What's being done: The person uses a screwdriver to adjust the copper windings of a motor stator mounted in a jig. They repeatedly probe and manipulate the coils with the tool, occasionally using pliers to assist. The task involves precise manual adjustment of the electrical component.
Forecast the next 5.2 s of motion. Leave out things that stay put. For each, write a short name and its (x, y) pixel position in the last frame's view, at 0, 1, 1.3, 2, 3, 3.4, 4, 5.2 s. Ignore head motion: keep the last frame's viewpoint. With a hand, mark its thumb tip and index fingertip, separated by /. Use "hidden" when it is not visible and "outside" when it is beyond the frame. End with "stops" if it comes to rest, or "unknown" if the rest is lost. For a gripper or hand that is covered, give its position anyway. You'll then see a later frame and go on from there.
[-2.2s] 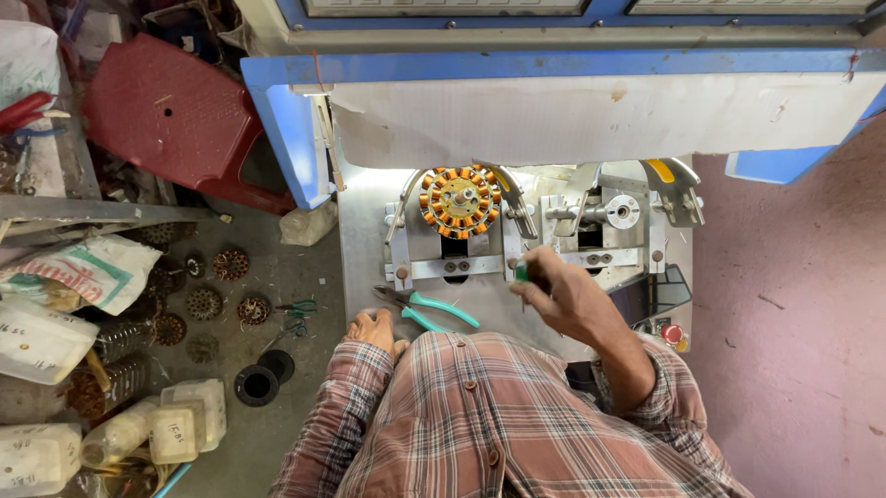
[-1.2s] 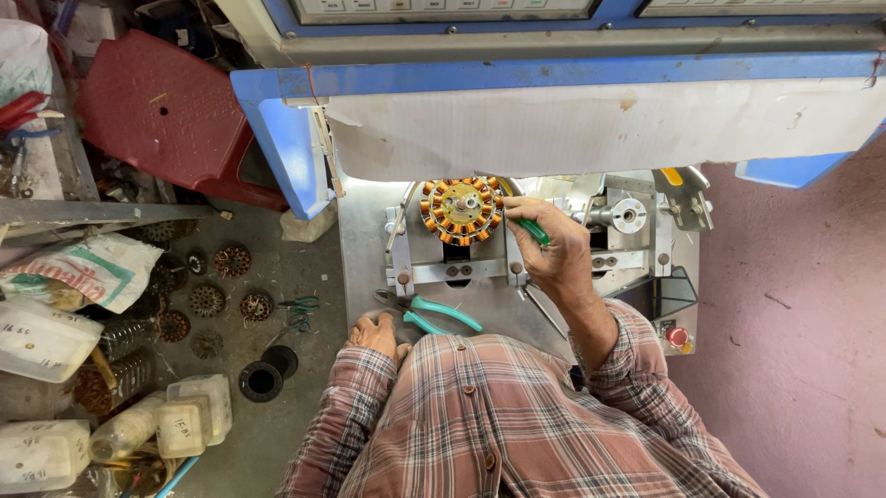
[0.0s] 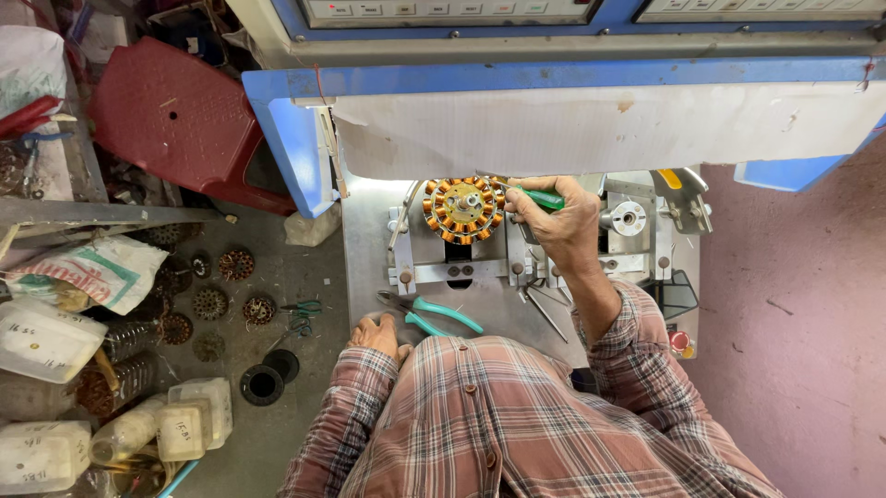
green-handled screwdriver: (532, 195) (532, 184) (532, 182) (530, 250) (469, 255) (481, 268) (476, 267) (520, 270)
right hand: (515, 190)/(520, 184) (510, 180)/(514, 187) (506, 180)/(512, 191) (509, 241)/(521, 240) (451, 251)/(447, 240) (464, 265)/(461, 255) (464, 264)/(455, 255) (507, 268)/(513, 254)

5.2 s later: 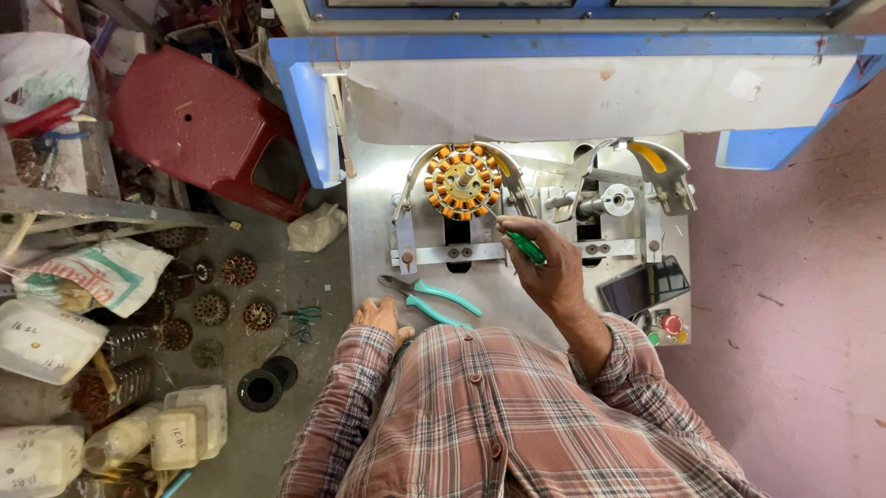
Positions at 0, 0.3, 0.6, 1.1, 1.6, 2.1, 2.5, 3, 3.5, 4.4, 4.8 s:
green-handled screwdriver: (515, 238) (531, 219) (527, 198) (523, 188) (526, 187) (530, 185) (529, 185) (528, 184) (527, 185) (534, 225) (506, 288)
right hand: (502, 237)/(508, 222) (518, 223)/(530, 211) (513, 204)/(519, 186) (508, 190)/(512, 175) (511, 189)/(516, 175) (515, 189)/(521, 177) (512, 188)/(516, 174) (510, 188)/(514, 174) (510, 188)/(513, 175) (512, 233)/(518, 218) (507, 298)/(515, 281)

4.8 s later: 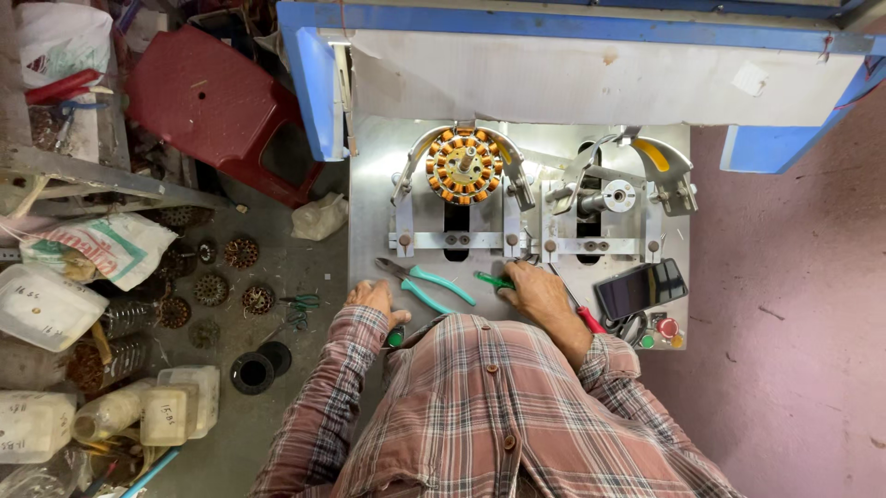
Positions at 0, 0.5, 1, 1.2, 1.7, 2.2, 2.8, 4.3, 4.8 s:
left hand: (409, 318)/(387, 300) (399, 312)/(389, 300) (389, 256)/(385, 256) (391, 244)/(386, 245) (381, 218)/(377, 219) (387, 194)/(384, 194) (411, 156)/(402, 155) (422, 176)/(426, 163) (431, 172)/(434, 159)
right hand: (500, 293)/(510, 277) (503, 281)/(514, 269) (525, 246)/(537, 241) (526, 228)/(536, 226) (519, 205)/(527, 201) (510, 184)/(519, 180) (508, 168)/(514, 165) stops

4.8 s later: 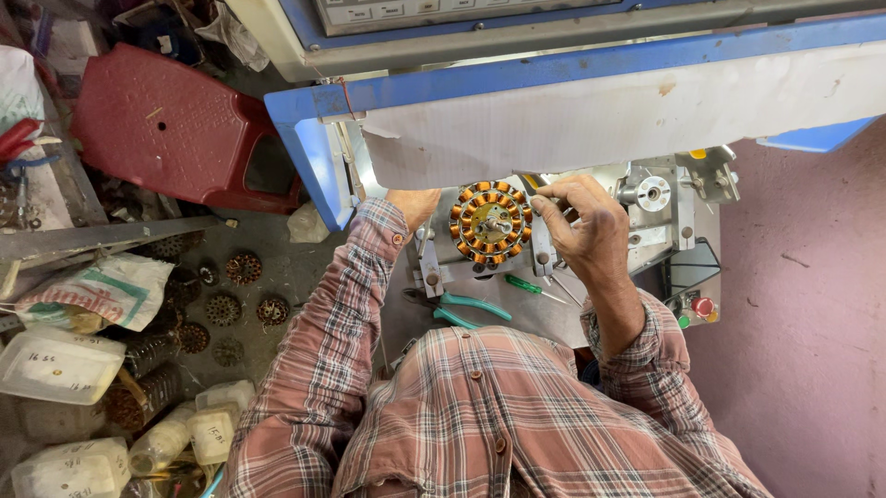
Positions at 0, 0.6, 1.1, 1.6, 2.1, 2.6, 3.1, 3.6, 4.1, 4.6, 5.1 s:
left hand: (435, 179)/(435, 163) (487, 221)/(476, 194) (487, 249)/(467, 213) (522, 288)/(513, 265) (533, 335)/(520, 321) (509, 301)/(514, 293) (502, 300)/(508, 295) (515, 321)/(518, 313) (532, 339)/(537, 327) (543, 352)/(550, 342) (509, 349)/(513, 342)
right hand: (537, 198)/(542, 193) (518, 190)/(524, 180) (496, 206)/(464, 189) (521, 259)/(527, 254) (550, 324)/(542, 310) (554, 271)/(535, 276) (548, 241)/(534, 265) (494, 174)/(491, 171) (496, 141)/(497, 145) (515, 259)/(512, 270) (519, 207)/(520, 213)

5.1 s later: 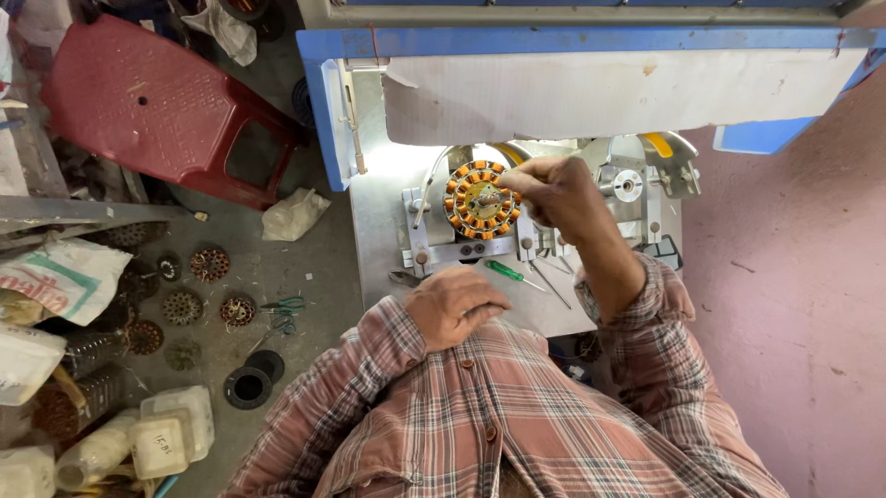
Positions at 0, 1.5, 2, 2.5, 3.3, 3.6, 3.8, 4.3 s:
metal hex key: (548, 282) (548, 282) (548, 282) (549, 267) (549, 246) (550, 246) (540, 247) (534, 256)
left hand: (500, 314)/(504, 307) outside (79, 477)/outside (397, 328)/(387, 297) (489, 274)/(488, 260) (493, 272)/(492, 259) (483, 274)/(481, 260) (471, 214)/(464, 201)
right hand: (511, 181)/(511, 189) (504, 160)/(516, 158) (487, 185)/(509, 193) (525, 236)/(529, 230) (554, 256)/(561, 250) (561, 238)/(561, 229) (551, 245)/(551, 237) (549, 276)/(559, 276)

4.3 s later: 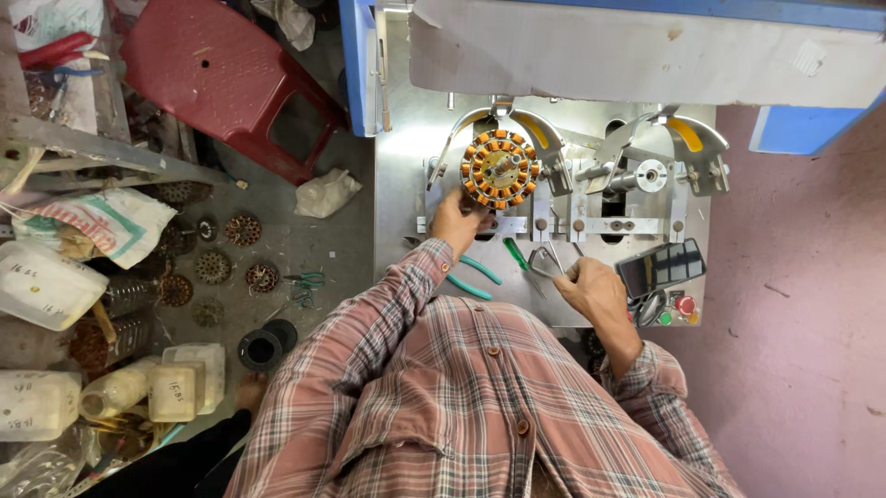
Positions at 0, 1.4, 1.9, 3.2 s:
metal hex key: (545, 257) (504, 225) stops
right hand: (559, 279)/(570, 280) (511, 233)/(508, 232) (503, 225)/(499, 221) (501, 230)/(499, 229)

